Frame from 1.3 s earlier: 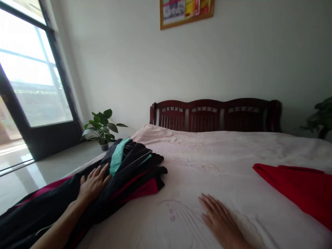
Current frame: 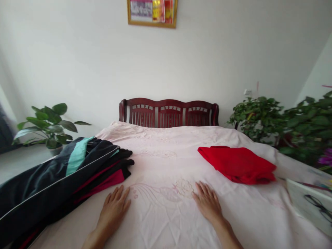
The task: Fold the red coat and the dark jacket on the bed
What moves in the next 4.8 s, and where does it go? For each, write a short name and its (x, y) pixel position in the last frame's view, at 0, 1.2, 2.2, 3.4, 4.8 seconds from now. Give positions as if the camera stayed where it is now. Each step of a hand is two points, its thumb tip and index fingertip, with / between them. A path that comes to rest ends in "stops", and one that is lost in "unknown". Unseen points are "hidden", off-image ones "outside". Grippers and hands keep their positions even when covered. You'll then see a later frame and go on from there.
red coat: (238, 164) (237, 162) hidden (192, 192) (181, 187)
right hand: (195, 194)/(197, 183) (236, 173)/(240, 177) unknown

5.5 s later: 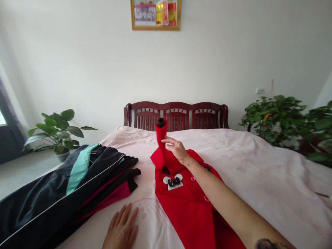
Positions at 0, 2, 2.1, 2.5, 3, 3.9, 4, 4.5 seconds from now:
red coat: (188, 197) (187, 194) (187, 201) (186, 208) stops
left hand: (132, 224)/(137, 209) (125, 212)/(123, 200) (120, 228)/(121, 214) (129, 239)/(140, 228) (161, 221)/(161, 201) unknown
right hand: (170, 146)/(168, 139) (274, 234)/(269, 228) (278, 243)/(272, 236) (244, 215)/(235, 195) (200, 228)/(191, 208) (193, 186)/(192, 189) (196, 185)/(195, 187) (193, 187)/(191, 189)

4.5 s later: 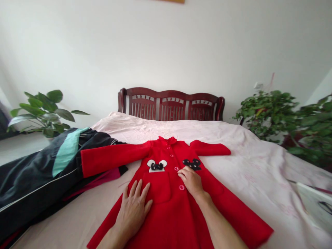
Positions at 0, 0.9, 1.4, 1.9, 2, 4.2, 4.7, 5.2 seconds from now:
red coat: (173, 188) (171, 187) (174, 185) (173, 186) (173, 186) (174, 173) (176, 172) (178, 171)
left hand: (150, 199)/(149, 183) (150, 199)/(150, 183) (150, 198)/(149, 183) (143, 174)/(145, 173) (146, 168)/(148, 167) (161, 158)/(162, 153) (159, 159)/(159, 156) (167, 142)/(170, 142)
right hand: (181, 172)/(179, 174) (176, 166)/(175, 167) (207, 169)/(209, 171) (212, 178)/(211, 180) (213, 179)/(211, 180) (207, 153)/(206, 157) unknown

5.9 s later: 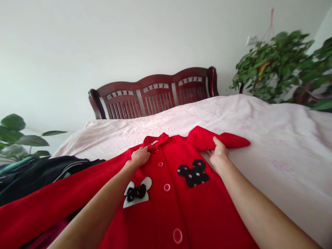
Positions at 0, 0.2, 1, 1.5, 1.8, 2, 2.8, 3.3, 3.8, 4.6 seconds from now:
left hand: (148, 152)/(148, 149) (146, 154)/(147, 148) (142, 145)/(136, 149) (147, 185)/(142, 183) (155, 167)/(142, 144) (145, 154)/(144, 145) (140, 145)/(146, 145) (134, 137)/(136, 126) (128, 129)/(129, 122) (150, 164)/(150, 158)
right hand: (212, 138)/(214, 139) (213, 139)/(216, 139) (196, 143)/(198, 154) (172, 139)/(178, 126) (181, 139)/(180, 133) (186, 140)/(181, 130) (187, 143)/(180, 134) (154, 160)/(156, 149) (172, 151)/(169, 139) (210, 146)/(211, 158)

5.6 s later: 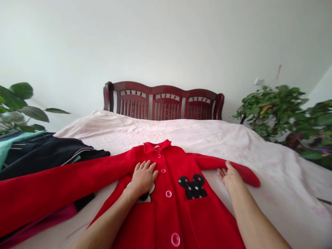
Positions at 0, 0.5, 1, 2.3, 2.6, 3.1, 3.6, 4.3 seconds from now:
red coat: (169, 198) (168, 197) (166, 195) hidden (162, 206) (162, 203) (165, 221) (165, 221)
right hand: (223, 163)/(225, 165) (226, 165)/(232, 162) (203, 141)/(207, 134) (173, 169)/(168, 159) (198, 154)/(188, 152) (185, 156)/(184, 148) (179, 189)/(180, 174) outside/(198, 235)

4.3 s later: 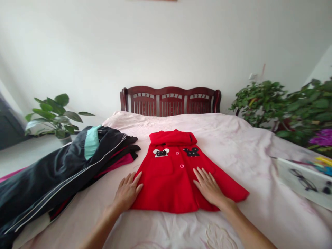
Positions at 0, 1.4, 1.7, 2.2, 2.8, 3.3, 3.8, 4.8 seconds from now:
left hand: (140, 183)/(140, 172) (169, 201)/(181, 198) (174, 208)/(185, 200) (179, 215)/(191, 205) (177, 198)/(182, 192) (172, 186)/(174, 180) (183, 214)/(191, 198) (124, 182)/(127, 180)
right hand: (194, 180)/(194, 169) (201, 189)/(196, 186) (197, 191)/(193, 188) (194, 187)/(194, 192) (196, 189)/(196, 194) (196, 196)/(194, 196) (207, 190)/(203, 195) (235, 178)/(231, 183)

